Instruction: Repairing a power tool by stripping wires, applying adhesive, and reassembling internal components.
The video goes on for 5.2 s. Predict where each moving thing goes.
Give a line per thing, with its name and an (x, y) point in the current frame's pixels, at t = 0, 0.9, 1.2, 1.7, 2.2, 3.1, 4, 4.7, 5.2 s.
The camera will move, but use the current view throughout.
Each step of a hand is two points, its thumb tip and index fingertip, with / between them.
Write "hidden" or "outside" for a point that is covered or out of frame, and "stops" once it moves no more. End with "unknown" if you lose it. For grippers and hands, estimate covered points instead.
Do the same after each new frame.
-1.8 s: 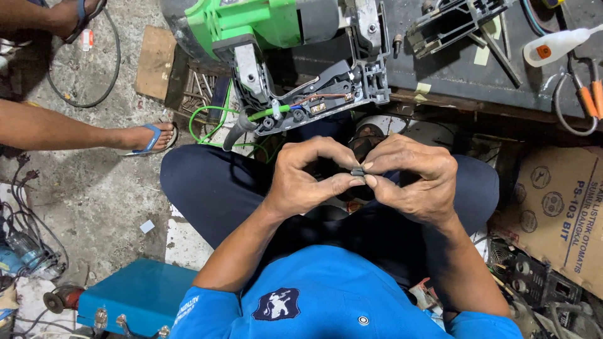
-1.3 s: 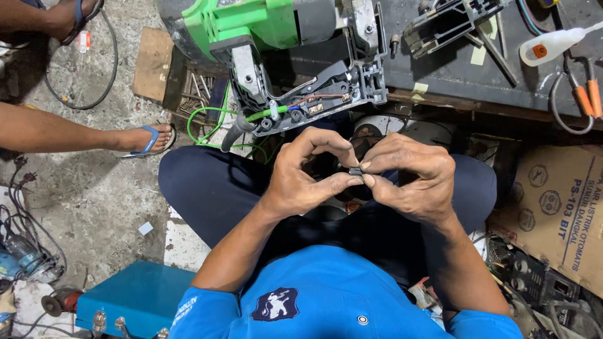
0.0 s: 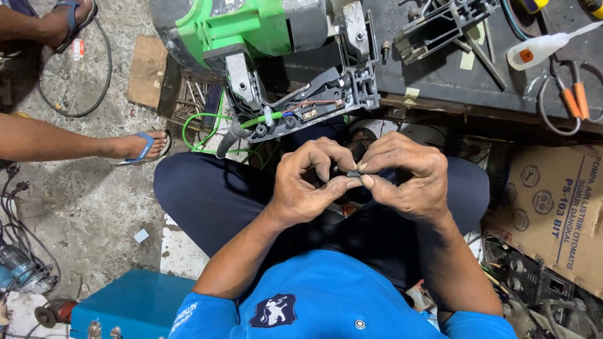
small dark rubber piece: (353, 174) (352, 172) (353, 172) (354, 171) (351, 169) (345, 158) (342, 157) (346, 154) (346, 154)
metal scissors with orange handle sleeves: (563, 73) (563, 73) (563, 73) (563, 73) (563, 73) (563, 73) (563, 73) (576, 89) (479, 174)
left hand: (358, 178)/(327, 181) (358, 175)/(326, 182) (359, 175)/(327, 182) (360, 177)/(330, 181) (359, 175)/(326, 179) (342, 160)/(311, 158) (338, 160)/(310, 161) (342, 157)/(317, 157) (341, 156)/(318, 158)
right hand: (357, 177)/(362, 171) (358, 173)/(361, 168) (359, 174)/(362, 170) (358, 173)/(363, 171) (357, 174)/(361, 168) (361, 162)/(357, 152) (459, 128)/(456, 119) (574, 115)/(599, 113) (450, 199)/(464, 176)

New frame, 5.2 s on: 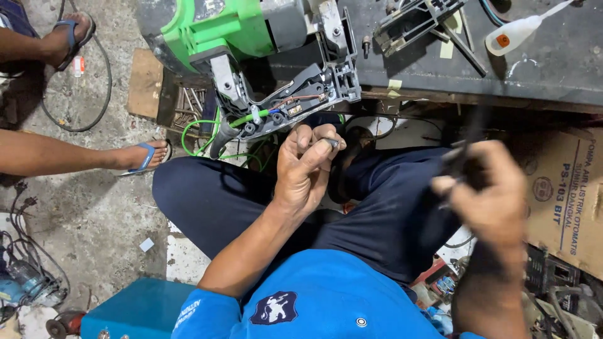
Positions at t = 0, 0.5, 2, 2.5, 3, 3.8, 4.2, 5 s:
small dark rubber piece: (332, 143) (324, 144) (296, 167) (192, 142) (170, 127) (183, 139) (180, 138) (167, 107)
metal scissors with orange handle sleeves: (464, 155) (351, 175) (548, 118) hidden hidden (517, 115) stops
left hand: (326, 145)/(305, 149) (318, 147)/(293, 148) (294, 171)/(265, 174) (196, 146)/(167, 164) (178, 127)/(152, 148) (189, 140)/(169, 147) (181, 141)/(165, 135) (167, 110)/(160, 97)
right hand: (438, 182)/(450, 159) (330, 196)/(358, 181) (506, 123)/(517, 155) unknown

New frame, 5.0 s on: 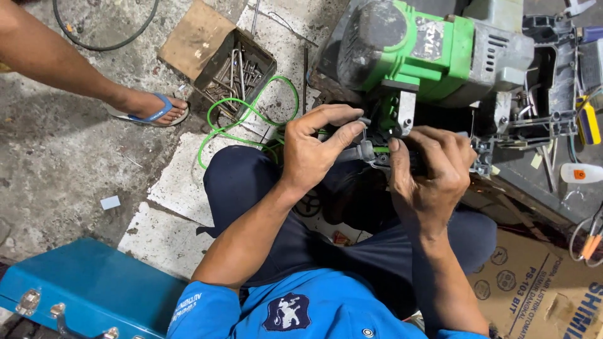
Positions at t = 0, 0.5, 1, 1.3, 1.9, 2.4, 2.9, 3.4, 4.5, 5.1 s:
small dark rubber piece: (364, 121) (379, 128) (378, 130) (380, 130) (380, 130) (402, 165) (410, 174) hidden (369, 121) (360, 114)
left hand: (364, 124)/(360, 109) (377, 133)/(378, 124) (377, 135)/(380, 119) (378, 135)/(380, 119) (380, 133)/(379, 124) (399, 169)/(393, 157) (408, 179)/(405, 164) (374, 125)/(365, 136) (364, 135)/(367, 118) (356, 118)/(360, 106)
right hand: (396, 136)/(406, 133) (405, 137)/(418, 126) (407, 141)/(419, 129) (409, 140)/(419, 130) (408, 139)/(417, 133) (416, 163)/(425, 160) (421, 171)/(417, 178) (431, 145)/(441, 145) (411, 142)/(420, 134) (398, 129)/(401, 127)

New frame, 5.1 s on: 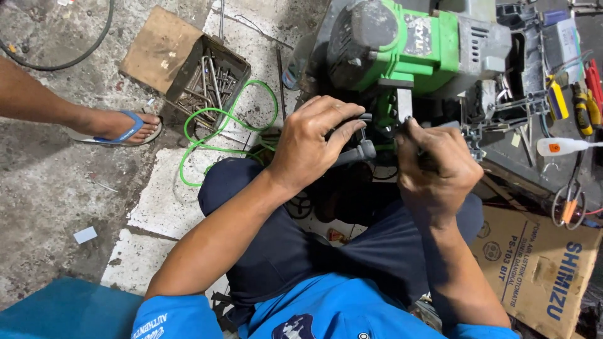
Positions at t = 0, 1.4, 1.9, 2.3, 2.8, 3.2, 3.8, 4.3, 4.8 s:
small dark rubber piece: (366, 117) (389, 128) (381, 128) (381, 130) (383, 130) hidden hidden hidden hidden
left hand: (362, 121)/(365, 109) (386, 132)/(390, 125) (374, 134)/(377, 126) (378, 132)/(379, 127) (377, 131)/(384, 127) (378, 129)/(385, 123) (378, 140)/(387, 127) (365, 148)/(386, 126) (394, 161)/(375, 119)
right hand: (404, 128)/(407, 126) (418, 138)/(418, 137) (408, 144)/(428, 132) (402, 142)/(413, 147) (401, 143)/(412, 150) (403, 143)/(413, 149) (401, 141)/(411, 147) (418, 142)/(424, 136) (494, 167)/(501, 158)

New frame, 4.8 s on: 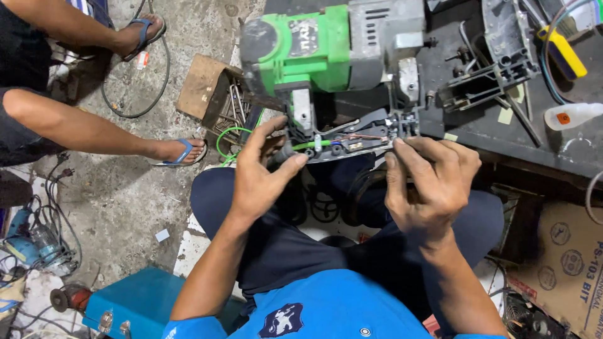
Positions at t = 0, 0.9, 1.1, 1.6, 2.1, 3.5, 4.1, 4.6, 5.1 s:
green and grey power tool with open handle: (332, 73) (339, 74) (338, 75) (338, 75) (337, 73) (337, 71) (331, 70) (328, 71) (319, 67)
left hand: (304, 157)/(282, 120) (312, 156)/(297, 124) (311, 153)/(297, 124) (314, 150)/(300, 123) (314, 153)/(295, 126) (310, 149)/(290, 118) (360, 215)/(347, 205) (403, 166)/(380, 135) (387, 144)/(363, 104)
right hand: (387, 153)/(391, 142) (437, 153)/(440, 145) (435, 152)/(439, 145) (440, 156)/(445, 149) (439, 157)/(443, 151) (464, 151)/(470, 144) (461, 149)/(459, 137) (411, 123)/(419, 103) (413, 110)/(413, 102)

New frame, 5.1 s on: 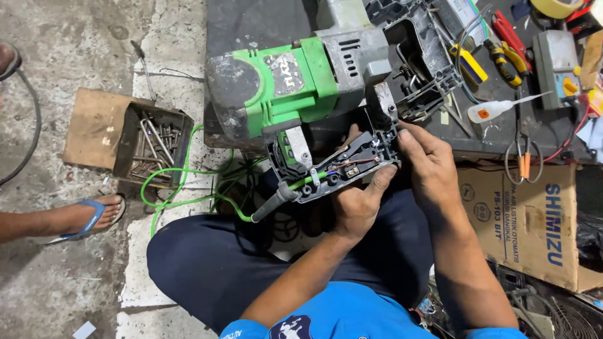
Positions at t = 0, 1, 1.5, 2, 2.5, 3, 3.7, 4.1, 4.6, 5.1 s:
green and grey power tool with open handle: (309, 102) (310, 104) (328, 100) (346, 97) (344, 93) (345, 95) (317, 105) (318, 101) (330, 102) (329, 103)
left hand: (393, 167)/(354, 131) (388, 174)/(359, 129) (399, 172)/(363, 129) (413, 170)/(372, 123) (415, 170)/(375, 129) (416, 169)/(380, 124) (392, 183)/(367, 138) (396, 179)/(369, 138) (406, 178)/(380, 137) (404, 175)/(377, 140)
right hand: (401, 130)/(392, 121) (397, 133)/(393, 117) (415, 134)/(409, 118) (443, 144)/(425, 118) (424, 156)/(427, 129) (422, 160)/(426, 130) (409, 107)/(394, 84) (408, 107)/(392, 84) (421, 111)/(405, 89) (422, 112)/(407, 86)

